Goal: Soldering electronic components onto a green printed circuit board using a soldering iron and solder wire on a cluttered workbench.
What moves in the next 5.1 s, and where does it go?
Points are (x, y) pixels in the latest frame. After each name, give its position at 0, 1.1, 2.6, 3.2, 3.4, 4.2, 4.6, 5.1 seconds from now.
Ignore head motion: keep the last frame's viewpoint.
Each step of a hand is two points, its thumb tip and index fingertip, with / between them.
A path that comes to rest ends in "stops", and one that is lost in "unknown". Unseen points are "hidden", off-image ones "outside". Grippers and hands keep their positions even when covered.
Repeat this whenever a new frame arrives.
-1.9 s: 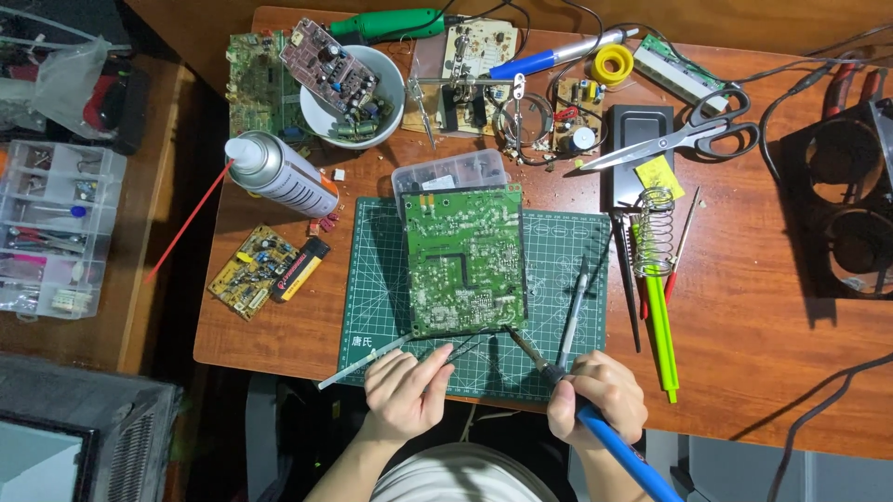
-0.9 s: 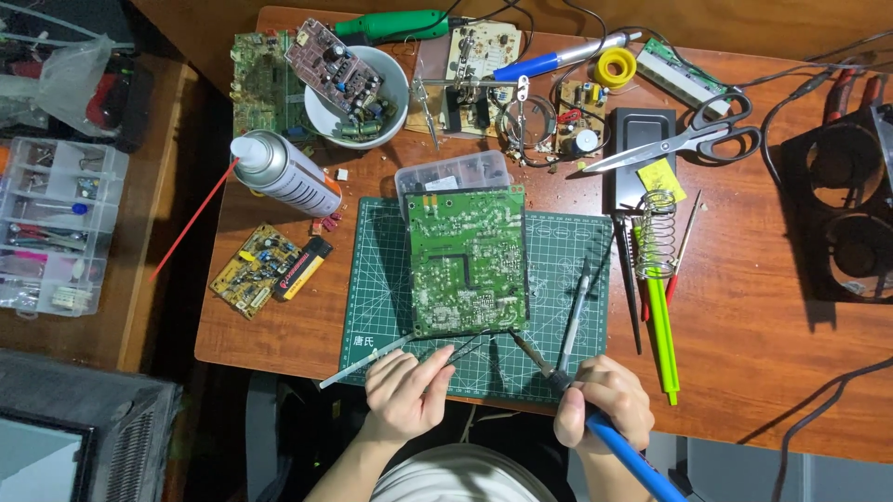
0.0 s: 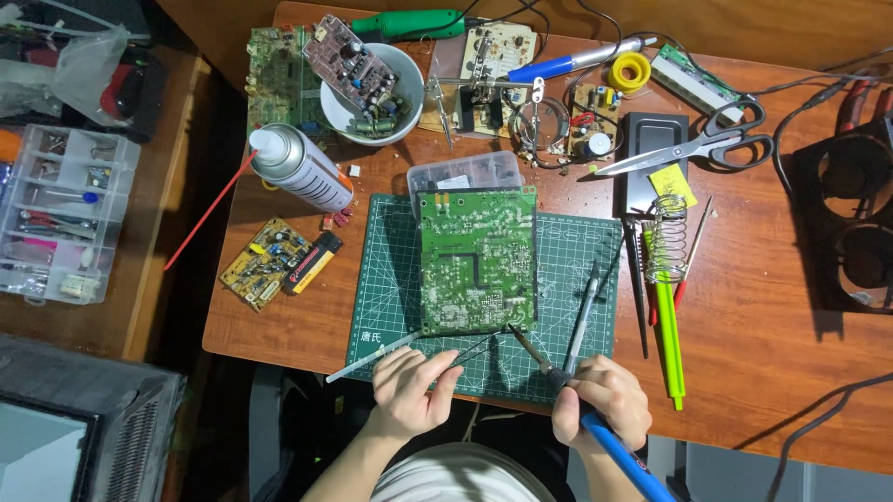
black tweezers: (462, 356) (464, 354) (464, 352) (464, 354) (464, 354) (460, 358) (453, 368) (475, 369)
left hand: (458, 368)/(454, 353) (457, 368)/(454, 354) (457, 368)/(454, 353) (457, 368)/(454, 353) (457, 367)/(454, 353) (456, 369)/(451, 353) (456, 374)/(454, 364) (470, 373)/(471, 365)
right hand: (566, 386)/(570, 392) (564, 385)/(566, 393) (569, 387)/(572, 392) (566, 385)/(569, 390) (569, 386)/(572, 391) (572, 387)/(574, 391) (588, 393)/(589, 394) (592, 405)/(591, 403)

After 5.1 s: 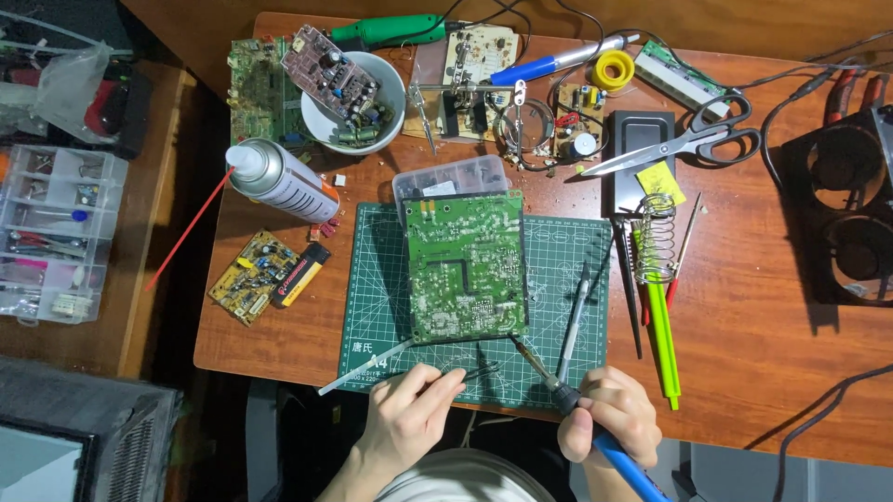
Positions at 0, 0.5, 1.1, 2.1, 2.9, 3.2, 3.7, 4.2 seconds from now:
blue-handled soldering iron: (597, 434) (596, 432) (597, 431) (585, 419) (578, 414) stops
black tweezers: (466, 376) (463, 373) (464, 372) (456, 343) stops
left hand: (461, 381)/(461, 373) (459, 379)/(459, 371) (463, 379)/(462, 370) (451, 348)/(450, 343) stops
right hand: (583, 410)/(583, 408) (582, 404)/(582, 405) (580, 403)/(580, 402) (565, 390)/(569, 392) (548, 381)/(556, 388) stops

